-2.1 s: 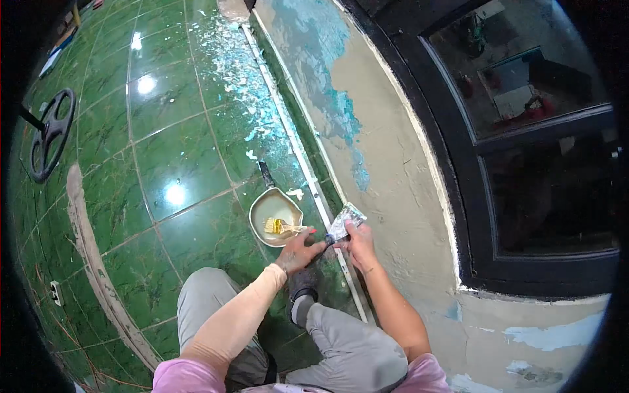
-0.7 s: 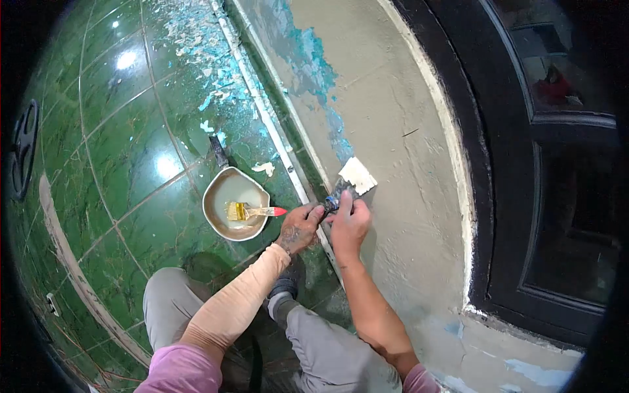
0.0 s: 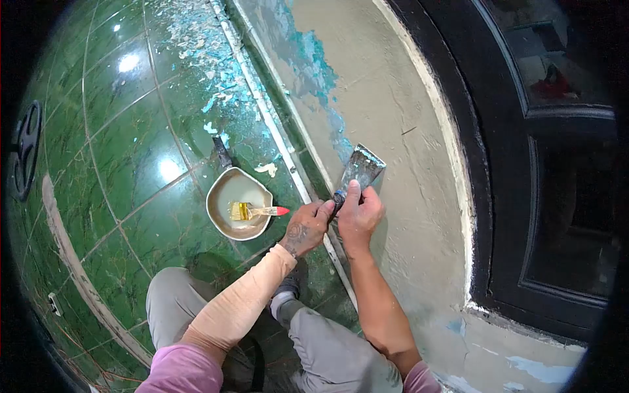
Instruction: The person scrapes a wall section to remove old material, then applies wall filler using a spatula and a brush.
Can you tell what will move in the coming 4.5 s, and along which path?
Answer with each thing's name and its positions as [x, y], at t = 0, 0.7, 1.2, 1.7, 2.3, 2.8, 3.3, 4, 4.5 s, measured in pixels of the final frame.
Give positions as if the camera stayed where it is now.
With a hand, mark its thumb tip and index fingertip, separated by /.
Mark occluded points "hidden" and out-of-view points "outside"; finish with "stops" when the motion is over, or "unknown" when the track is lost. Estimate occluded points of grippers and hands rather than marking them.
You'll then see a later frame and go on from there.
metal scraper with dark blue handle: [354, 179] [351, 179] [352, 164] [355, 157] [350, 181] [348, 173] [349, 173] [338, 152] [336, 142]
left hand: [329, 202]/[327, 216] [329, 211]/[328, 216] [327, 201]/[331, 198] [335, 189]/[337, 205] [328, 219]/[331, 206] [321, 218]/[325, 204] [328, 222]/[329, 205] [317, 199]/[322, 185] [316, 201]/[315, 200]
right hand: [355, 181]/[353, 199] [351, 183]/[350, 200] [353, 173]/[354, 194] [358, 154]/[359, 173] [351, 177]/[353, 194] [347, 172]/[348, 190] [347, 173]/[349, 187] [338, 157]/[341, 173] [335, 143]/[338, 162]

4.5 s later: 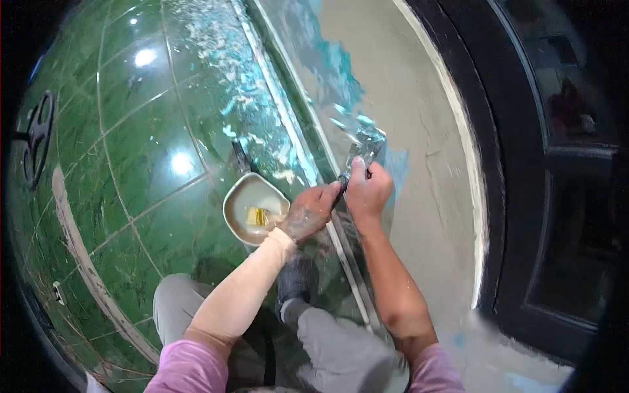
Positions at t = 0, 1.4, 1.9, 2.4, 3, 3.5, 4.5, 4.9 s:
metal scraper with dark blue handle: [359, 157] [346, 121] [352, 127] [350, 119] [352, 129] [358, 106] [349, 83] [344, 75]
left hand: [336, 214]/[334, 212] [318, 146]/[319, 172] [332, 169]/[331, 172] [328, 147]/[322, 179] [333, 176]/[337, 166] [332, 137]/[337, 164] [323, 109]/[331, 128] [326, 113]/[331, 144]
right hand: [358, 158]/[361, 178] [350, 116]/[349, 133] [358, 146]/[360, 162] [355, 120]/[356, 135] [353, 120]/[354, 139] [354, 100]/[359, 122] [345, 76]/[346, 93] [340, 62]/[344, 83]

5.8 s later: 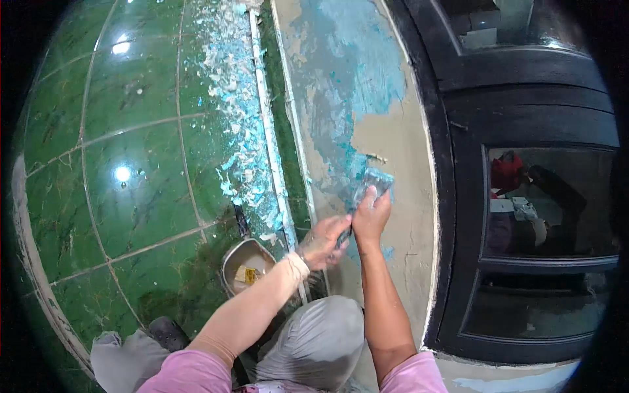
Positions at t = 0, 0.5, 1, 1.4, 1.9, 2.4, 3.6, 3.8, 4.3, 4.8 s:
metal scraper with dark blue handle: [368, 195] [370, 191] [364, 181] [366, 183] [365, 176] [364, 163] [350, 173] [349, 153] [345, 159] [342, 163]
left hand: [350, 216]/[350, 230] [351, 213]/[355, 225] [348, 201]/[351, 214] [353, 207]/[356, 223] [352, 201]/[353, 216] [347, 182]/[352, 199] [336, 186]/[341, 202] [334, 168]/[337, 186] [331, 168]/[334, 185] [328, 176]/[333, 196]
right hand: [373, 186]/[370, 188] [373, 182]/[368, 189] [369, 174]/[366, 185] [369, 172]/[366, 183] [369, 164]/[366, 170] [368, 147]/[366, 151] [356, 163]/[356, 166] [353, 144]/[354, 149] [350, 146]/[354, 153] [347, 151]/[350, 159]

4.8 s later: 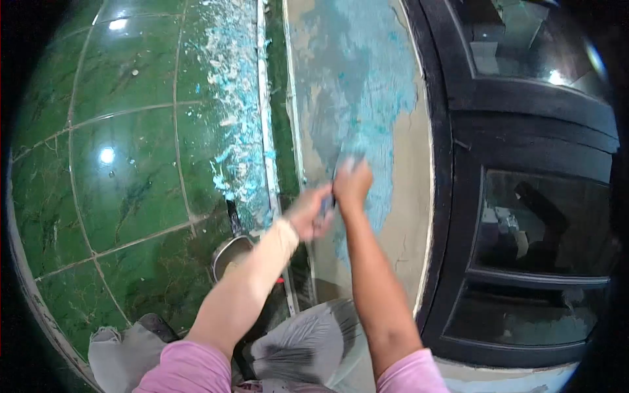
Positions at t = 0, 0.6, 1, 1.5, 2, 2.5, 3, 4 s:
metal scraper with dark blue handle: [344, 168] [350, 137] [354, 171] [375, 189] [384, 208] [388, 221] [385, 180] [385, 169]
left hand: [330, 181]/[333, 200] [336, 147]/[337, 163] [339, 180]/[341, 196] [358, 203]/[360, 219] [370, 228]/[366, 244] [374, 240]/[372, 258] [372, 197]/[371, 214] [374, 183]/[377, 203]
right hand: [349, 156]/[351, 164] [354, 126]/[357, 133] [362, 157]/[361, 164] [381, 179]/[379, 181] [390, 200]/[385, 206] [392, 210]/[389, 212] [392, 170]/[387, 177] [394, 151]/[392, 155]

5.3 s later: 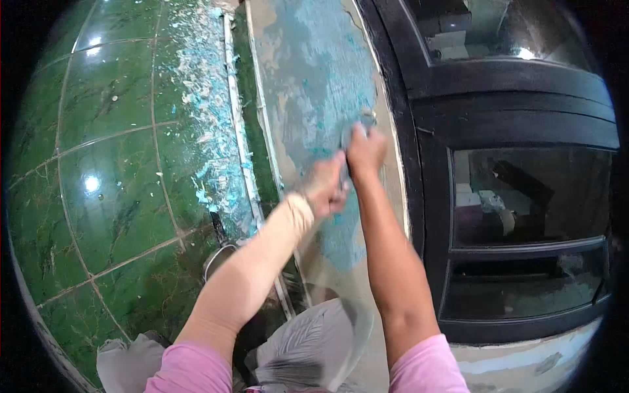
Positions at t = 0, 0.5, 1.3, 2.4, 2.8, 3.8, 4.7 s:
metal scraper with dark blue handle: [353, 140] [356, 159] [366, 122] [358, 291] [351, 279] [353, 259] [354, 259]
left hand: [340, 151]/[344, 170] [347, 178]/[352, 197] [354, 133]/[360, 154] [349, 306]/[354, 318] [341, 292]/[349, 306] [343, 277]/[348, 285] [340, 282]/[340, 280]
right hand: [358, 128]/[357, 139] [361, 146]/[361, 158] [368, 105]/[372, 119] [359, 284]/[347, 286] [354, 272]/[346, 273] [357, 254]/[346, 260] [356, 255]/[345, 253]

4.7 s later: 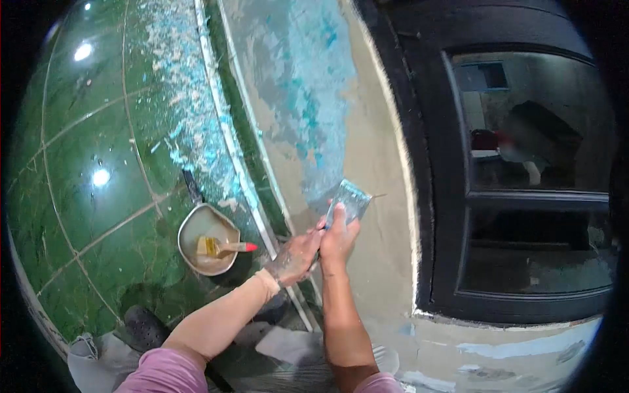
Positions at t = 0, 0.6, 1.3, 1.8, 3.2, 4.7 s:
metal scraper with dark blue handle: [342, 209] [344, 205] [347, 207] [349, 195] [343, 164] [338, 142]
left hand: [323, 240]/[328, 238] [322, 249]/[327, 234] [332, 232]/[332, 226] [327, 225]/[339, 236] [321, 183]/[336, 190] [319, 163]/[335, 169]
right hand: [343, 204]/[330, 203] [344, 200]/[329, 201] [345, 194]/[334, 197] [348, 194]/[337, 194] [342, 156]/[329, 158] [338, 133]/[328, 136]

